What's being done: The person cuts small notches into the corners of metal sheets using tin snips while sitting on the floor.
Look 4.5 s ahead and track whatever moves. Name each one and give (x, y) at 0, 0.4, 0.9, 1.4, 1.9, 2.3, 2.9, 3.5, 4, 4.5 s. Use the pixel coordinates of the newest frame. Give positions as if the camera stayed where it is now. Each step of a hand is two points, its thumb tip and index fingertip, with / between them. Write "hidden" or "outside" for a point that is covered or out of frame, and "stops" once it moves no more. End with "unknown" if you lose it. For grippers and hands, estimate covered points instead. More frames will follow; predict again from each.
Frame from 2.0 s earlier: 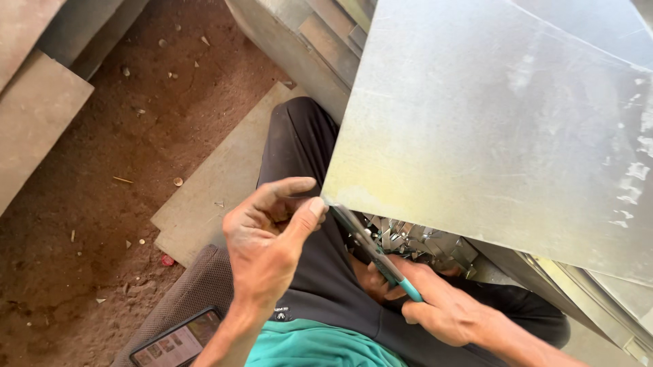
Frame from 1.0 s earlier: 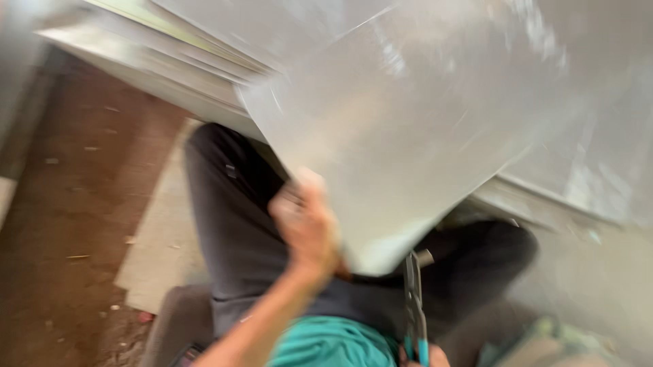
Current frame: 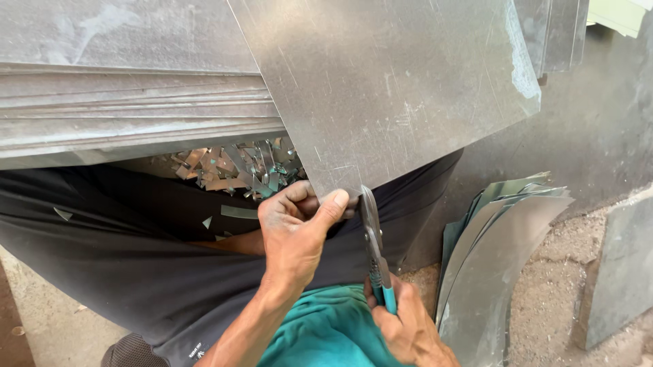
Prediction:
tin snips with teal handles: (375, 255) (386, 265) (429, 241) (426, 237) (376, 275) (334, 270) (342, 279) (324, 266) (337, 267) (408, 254)
metal sheet with white marks: (388, 66) (377, 80) (371, 89) (372, 94) (249, 68) (192, 96) (207, 90) (186, 72) (153, 59) (282, 44)
left hand: (341, 193)/(341, 190) (303, 157)/(307, 200) (440, 183)/(432, 174) (439, 176)/(433, 170) (226, 204)/(215, 199) (244, 248)/(243, 243) (249, 251)/(248, 250) (259, 252)/(257, 252) (217, 253)/(211, 241) (317, 178)/(308, 150)
right hand: (379, 310)/(372, 299) (395, 318)/(386, 309) (414, 295)/(401, 264) (411, 281)/(409, 287) (389, 321)/(380, 300) (375, 338)/(343, 277) (374, 335)/(365, 319) (359, 324)/(341, 279) (372, 314)/(365, 263) (396, 309)/(389, 302)

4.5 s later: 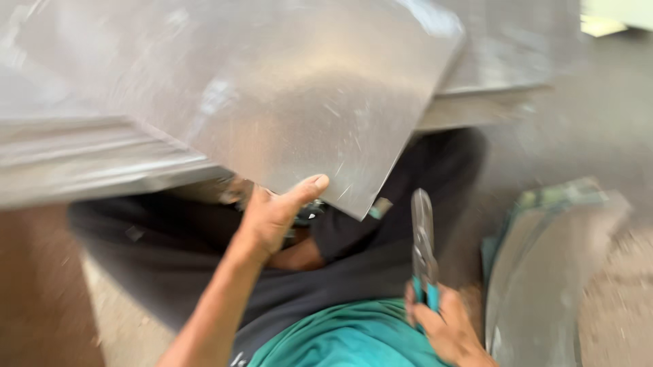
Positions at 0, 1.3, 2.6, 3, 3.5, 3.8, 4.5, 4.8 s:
tin snips with teal handles: (424, 255) (418, 260) (407, 270) (394, 271) (414, 277) (383, 282) (360, 288) (368, 283)
metal sheet with white marks: (286, 82) (299, 91) (246, 105) (188, 126) (185, 133) (178, 141) (193, 138) (133, 144)
left hand: (326, 187)/(319, 164) (403, 166)/(390, 156) (407, 201)/(391, 177) (285, 236)/(275, 226) (263, 256)/(265, 238) (256, 276)/(244, 242) (271, 282)/(249, 264) (149, 227)/(162, 218)
right hand: (416, 308)/(410, 302) (429, 317)/(405, 284) (414, 322)/(403, 306) (417, 316)/(406, 313) (446, 317)/(424, 305) (426, 344)/(394, 299) (402, 336)/(393, 313) (384, 317)/(379, 303)

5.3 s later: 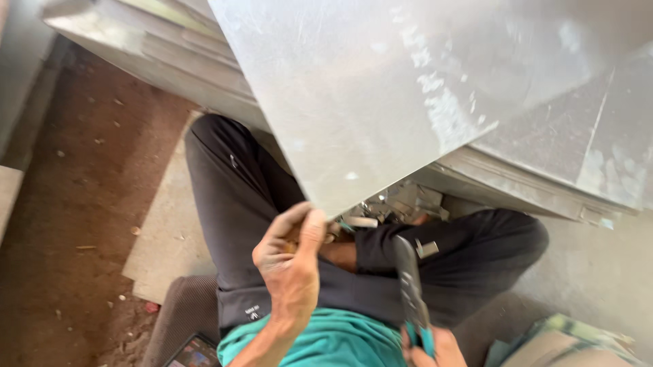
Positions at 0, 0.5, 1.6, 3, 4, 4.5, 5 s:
tin snips with teal handles: (413, 298) (387, 258) (449, 281) (447, 292) (493, 318) (498, 302) (467, 303)
metal sheet with white marks: (398, 71) (375, 89) (392, 126) (383, 127) (451, 136) (463, 159) (437, 150)
left hand: (317, 217)/(315, 199) (328, 205)/(319, 172) (425, 223)/(423, 224) (421, 229)/(421, 227) (462, 224)/(450, 212) (501, 256)/(493, 247) (487, 242)/(480, 236)
right hand: (410, 341)/(401, 324) (411, 308)/(391, 280) (450, 338)/(434, 317) (460, 329)/(466, 312) outside/(457, 328) (484, 340)/(471, 320) (452, 352)/(441, 332)

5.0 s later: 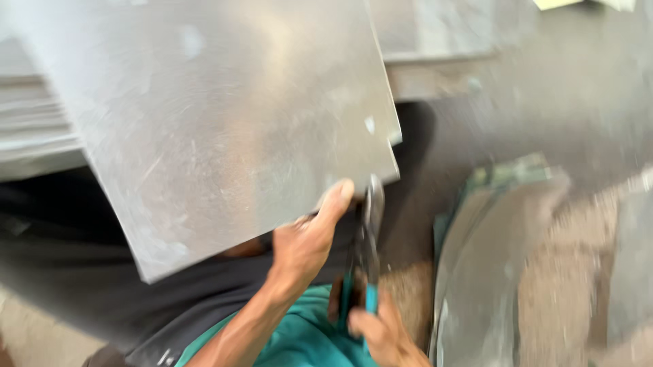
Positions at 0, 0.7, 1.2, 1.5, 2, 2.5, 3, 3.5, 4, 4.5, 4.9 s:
tin snips with teal handles: (365, 255) (207, 302) (262, 275) (353, 278) (337, 295) (322, 290) (255, 293) (304, 279) (328, 308) stops
metal sheet with white marks: (214, 112) outside outside (66, 137) (98, 128) (153, 115) (211, 114) (207, 112) (238, 58) (366, 194) (509, 324)
left hand: (344, 193)/(341, 185) (87, 310)/(65, 252) (126, 290)/(133, 250) (233, 260)/(233, 226) (230, 282)/(250, 277) (47, 243)/(50, 237) (147, 274)/(136, 252) (112, 273)/(136, 243) (185, 190)/(197, 179) (346, 253)/(353, 260) outside
right hand: (359, 319)/(348, 298) outside/(231, 364) (307, 328)/(274, 295) (364, 328)/(353, 296) (354, 344)/(350, 338) (337, 334)/(337, 328) outside/(261, 328) (339, 321)/(335, 302) (334, 240)/(316, 226) (527, 345)/(514, 354) outside

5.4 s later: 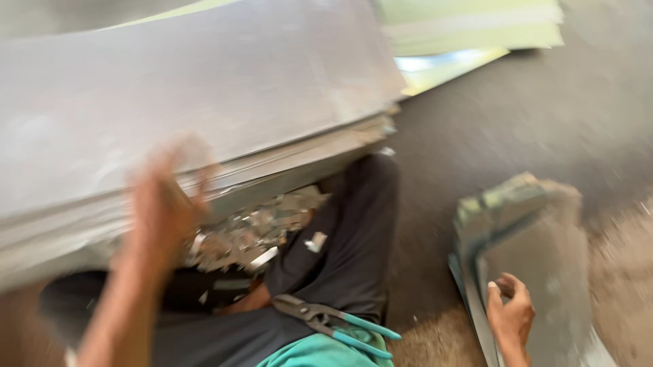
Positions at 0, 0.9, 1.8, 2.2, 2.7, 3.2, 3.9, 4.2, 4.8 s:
tin snips with teal handles: (332, 321) (339, 288) (173, 278) (316, 268) (316, 290) (285, 268) (327, 281) (364, 267) (354, 239)
metal sheet with pale blotch: (194, 102) (61, 129) outside (69, 143) (190, 127) (222, 130) (237, 136) (227, 139) (237, 154)
left hand: (206, 166)/(188, 143) outside (38, 339)/(31, 357) outside (209, 211)/(221, 215) (217, 221)/(218, 218) (207, 190)/(224, 214) (312, 190)/(318, 188) (317, 189)/(320, 187)
right hand: (490, 280)/(504, 273) (337, 298)/(321, 284) (205, 272)/(210, 271) (354, 279)/(347, 273) (329, 326)/(321, 310) (275, 318)/(279, 294) (321, 316)/(323, 307) (351, 314)/(344, 281) (343, 278)/(344, 280)

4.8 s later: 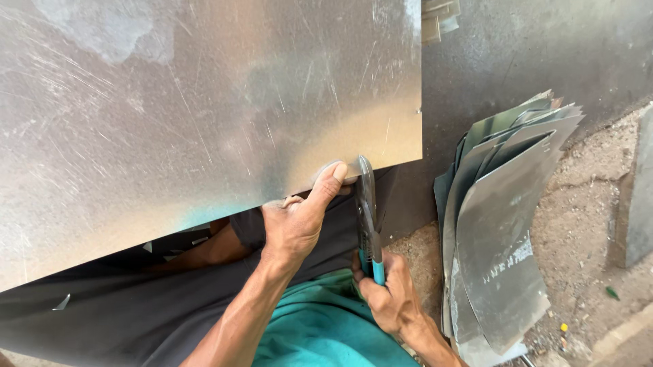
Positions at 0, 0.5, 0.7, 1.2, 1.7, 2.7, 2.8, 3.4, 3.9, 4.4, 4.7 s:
tin snips with teal handles: (369, 224) (331, 285) (346, 277) (248, 283) (246, 283) (292, 289) (323, 268) (366, 231) (363, 224) (353, 253) (341, 238)
metal sheet with pale blotch: (204, 112) (59, 145) (21, 133) outside outside outside outside (178, 97) (178, 105) (94, 110) (104, 112)
left hand: (338, 173)/(337, 165) (195, 233)/(190, 219) (55, 293)/(53, 274) (66, 323)/(81, 312) (76, 322)/(87, 321) (76, 301)/(62, 292) (31, 342)/(27, 279) (343, 187)/(338, 178) (338, 191)/(335, 181) (304, 194)/(288, 179) (312, 195)/(295, 180)
right hand: (365, 283)/(361, 280) (358, 340)/(347, 321) (367, 331)/(344, 300) (285, 346)/(250, 288) (283, 337)/(258, 295) (315, 331)/(311, 323) (332, 320)/(326, 311) (353, 305)/(336, 252) (352, 292)/(347, 285) (362, 325)/(346, 266) (347, 315)/(330, 245)

